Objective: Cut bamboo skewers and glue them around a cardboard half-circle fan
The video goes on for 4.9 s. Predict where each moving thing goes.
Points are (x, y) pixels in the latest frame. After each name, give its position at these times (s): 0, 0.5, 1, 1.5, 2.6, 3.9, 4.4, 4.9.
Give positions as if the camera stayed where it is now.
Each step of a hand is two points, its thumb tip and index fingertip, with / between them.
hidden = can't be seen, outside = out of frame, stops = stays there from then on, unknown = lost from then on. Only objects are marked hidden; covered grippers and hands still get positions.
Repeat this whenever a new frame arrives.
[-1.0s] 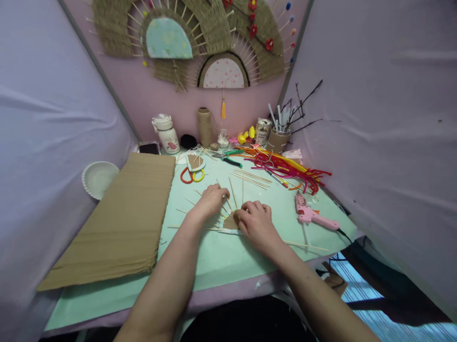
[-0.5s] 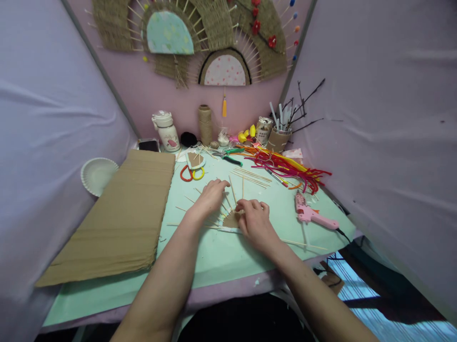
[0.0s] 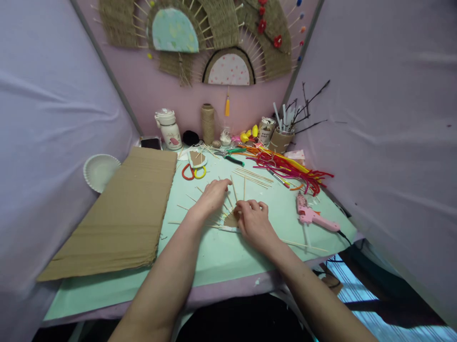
right hand: (243, 217)/(234, 208) (243, 217)/(235, 210) (244, 217)/(235, 211) (243, 218)/(235, 211) (243, 218)/(235, 212) (243, 218)/(235, 212) (243, 218)/(235, 208) (264, 207)/(266, 193)

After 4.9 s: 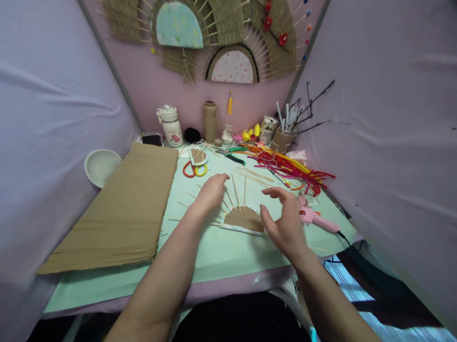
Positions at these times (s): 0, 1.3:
left hand: (220, 186)/(229, 179) (220, 188)/(220, 192)
right hand: (265, 206)/(267, 192) (314, 216)/(321, 209)

